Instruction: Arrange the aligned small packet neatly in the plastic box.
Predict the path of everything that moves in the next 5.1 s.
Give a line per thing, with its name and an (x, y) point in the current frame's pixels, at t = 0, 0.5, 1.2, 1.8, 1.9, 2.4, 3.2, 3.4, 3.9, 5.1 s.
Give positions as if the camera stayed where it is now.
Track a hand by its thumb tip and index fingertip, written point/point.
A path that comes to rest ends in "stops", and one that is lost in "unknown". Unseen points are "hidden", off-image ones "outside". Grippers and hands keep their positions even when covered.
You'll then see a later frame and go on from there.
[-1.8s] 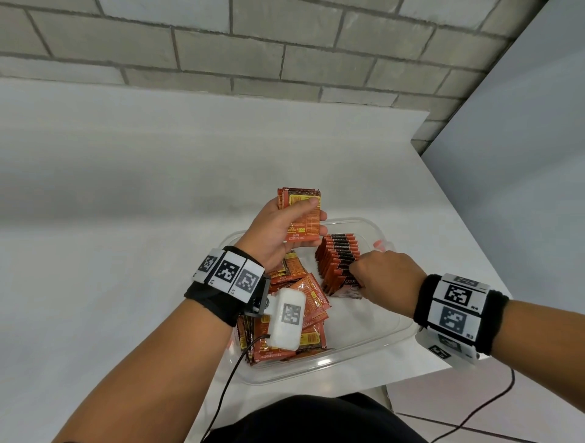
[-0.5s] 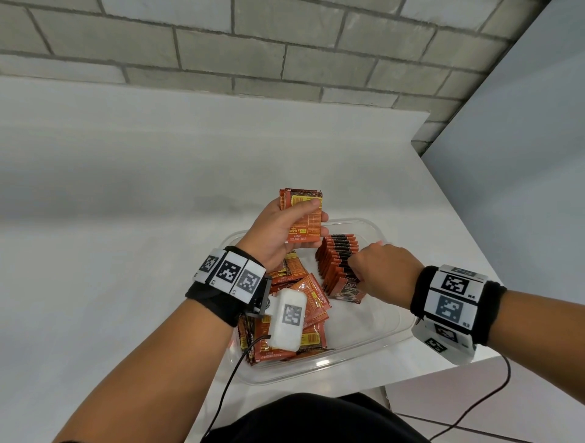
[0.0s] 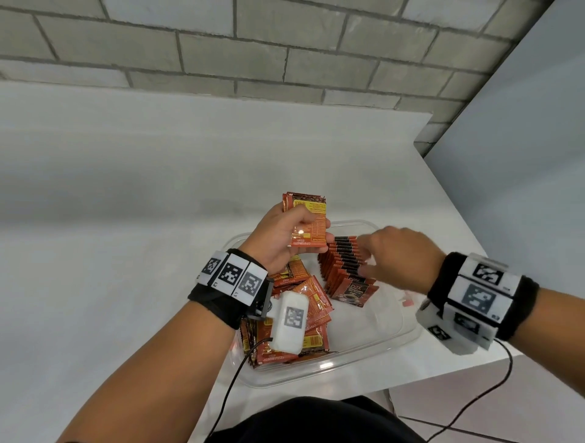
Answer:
stack of orange coffee packets: (305, 220) (299, 214) (293, 207) (298, 212) (298, 213) (298, 212) (298, 212) (299, 214) (308, 223) (295, 212)
orange coffee packet: hidden (328, 219) (330, 216) (361, 293) (358, 298) (349, 295) (348, 295) (347, 297) (354, 295) (354, 295)
orange coffee packet: hidden hidden hidden hidden hidden hidden hidden hidden (325, 231) (327, 219)
left hand: (317, 216)/(323, 211) (326, 210)/(333, 209) (318, 216)/(321, 203) (318, 205)/(322, 198) (319, 205)/(323, 198) (318, 204)/(321, 198) (317, 204)/(321, 199) (314, 206)/(320, 202) (334, 230)/(340, 218) (323, 222)/(328, 205)
right hand: (357, 262)/(364, 254) (335, 210)/(339, 198) (341, 209)/(340, 188) (374, 284)/(373, 284) (375, 290)/(377, 291) (364, 283)/(365, 287) (362, 278)/(360, 279) (359, 276)/(364, 277) (331, 222)/(329, 197) (339, 225)/(340, 209)

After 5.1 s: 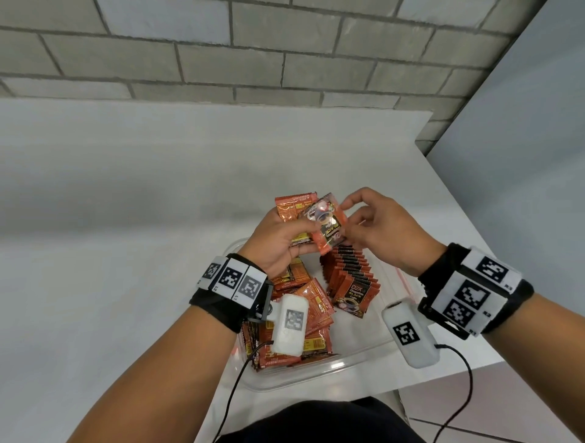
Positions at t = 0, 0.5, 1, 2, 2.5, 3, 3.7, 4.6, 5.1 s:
orange coffee packet: (324, 222) (342, 224) (349, 301) (347, 296) (349, 295) (352, 295) (355, 295) (355, 295) hidden
orange coffee packet: hidden hidden hidden hidden hidden hidden (327, 215) (333, 225) (354, 272)
left hand: (322, 225)/(327, 208) (319, 217)/(322, 203) (319, 211)/(322, 203) (320, 211)/(322, 205) (319, 210)/(322, 205) (310, 215)/(318, 211) (314, 196)/(326, 210) (325, 227)/(329, 210) (313, 203)/(317, 202)
right hand: (338, 227)/(339, 211) (354, 225)/(350, 220) (366, 302)/(367, 299) (363, 286)/(352, 283) (358, 289)/(357, 276) (360, 286)/(369, 274) (343, 215)/(352, 211) (346, 207)/(329, 193) (372, 265)/(368, 264)

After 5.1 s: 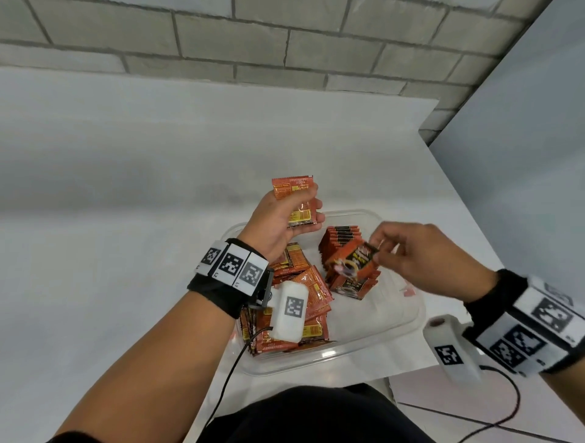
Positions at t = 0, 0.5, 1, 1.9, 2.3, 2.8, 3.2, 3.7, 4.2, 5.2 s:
orange coffee packet: (354, 260) (352, 289) (349, 284) (352, 285) (357, 290) (357, 290) (357, 290) (357, 290) hidden hidden
orange coffee packet: hidden hidden hidden (300, 205) (320, 208) (359, 190) (345, 197) (375, 211) (367, 292) (360, 295)
left hand: (315, 189)/(319, 188) (315, 191)/(320, 189) (318, 191)/(323, 188) (308, 197)/(313, 195) (327, 207)/(329, 197) (311, 170)/(322, 188) (329, 200)/(328, 184) (355, 214)/(355, 211) (345, 221)/(327, 235) (358, 236)/(363, 255)
right hand: (373, 253)/(369, 252) (363, 277)/(368, 277) (363, 276)/(361, 274) (357, 286)/(370, 276) (361, 240)/(362, 231) (369, 193)/(377, 194) (368, 218)/(371, 197) (386, 203)/(385, 191) (372, 283)/(367, 281) (363, 283)/(363, 258)

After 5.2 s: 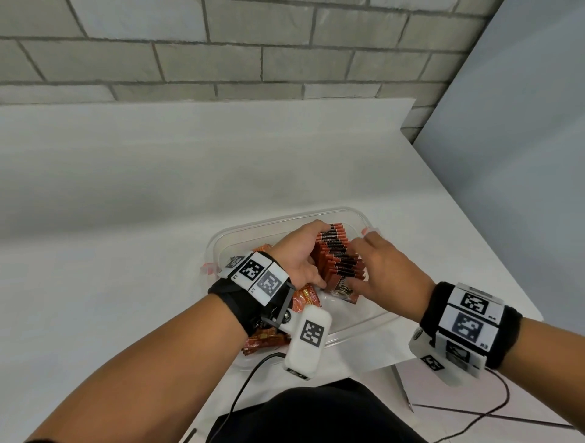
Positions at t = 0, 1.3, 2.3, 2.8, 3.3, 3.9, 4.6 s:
orange coffee packet: (345, 288) (337, 306) (336, 309) (335, 301) (344, 297) (342, 287) (342, 284)
left hand: (336, 231)/(341, 248) (332, 232)/(338, 250) (329, 230)/(338, 249) (331, 233)/(335, 252) (335, 238)/(339, 256) (335, 240)/(342, 261) (338, 238)/(345, 258)
right hand: (347, 276)/(345, 253) (350, 259)/(356, 233) (342, 303)/(334, 315) (340, 305)/(337, 313) (355, 292)/(356, 299) (340, 307)/(365, 312) (346, 301)/(364, 304)

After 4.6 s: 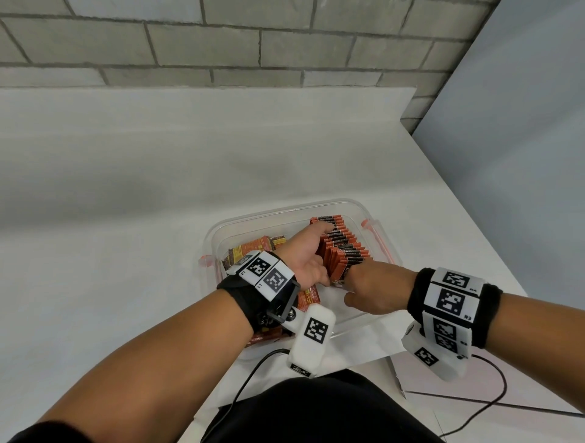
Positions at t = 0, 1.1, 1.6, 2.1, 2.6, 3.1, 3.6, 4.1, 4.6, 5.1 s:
thick stack of orange coffee packets: hidden (295, 288) (290, 273) (270, 316) (268, 316) (270, 313) (273, 233) (281, 206) (298, 206) (304, 208)
left hand: (338, 230)/(345, 250) (205, 198)/(211, 201) (219, 240)/(218, 239) (218, 238)/(217, 240) (216, 239)/(217, 241) (213, 236)/(206, 226) (283, 224)/(299, 220) (281, 209)/(292, 203) (281, 202)/(290, 197) (282, 203)/(291, 197)
right hand: (345, 293)/(363, 296) (300, 282)/(297, 266) (283, 260)/(280, 257) (265, 314)/(244, 283) (264, 319)/(251, 291) (261, 319)/(243, 300) (271, 235)/(257, 225) (299, 198)/(295, 176) (322, 198)/(319, 185) (326, 201)/(323, 185)

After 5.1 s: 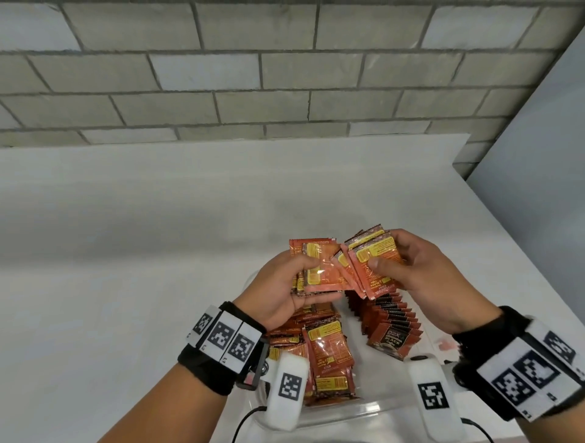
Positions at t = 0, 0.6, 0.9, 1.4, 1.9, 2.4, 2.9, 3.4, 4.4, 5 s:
thick stack of orange coffee packets: (344, 265) (342, 265) (341, 261) (339, 266) (325, 264) (319, 270) (323, 272) (313, 269) (314, 264) (314, 264)
orange coffee packet: hidden hidden hidden hidden hidden hidden hidden (331, 262) (389, 344) (388, 341)
left hand: (321, 258)/(331, 253) (321, 256)/(334, 251) (323, 254)/(329, 243) (335, 264)/(337, 249) (332, 250)/(353, 244) (333, 264)/(342, 263) (332, 264)/(347, 259) (330, 249)/(348, 246) (333, 253)/(333, 249) (332, 253)/(333, 249)
right hand: (368, 259)/(364, 242) (361, 263)/(354, 248) (365, 261)/(352, 246) (356, 262)/(345, 247) (320, 253)/(316, 234) (298, 307)/(301, 209) (332, 261)/(337, 211) (348, 282)/(346, 275) (404, 338)/(405, 341) (405, 331)/(401, 332)

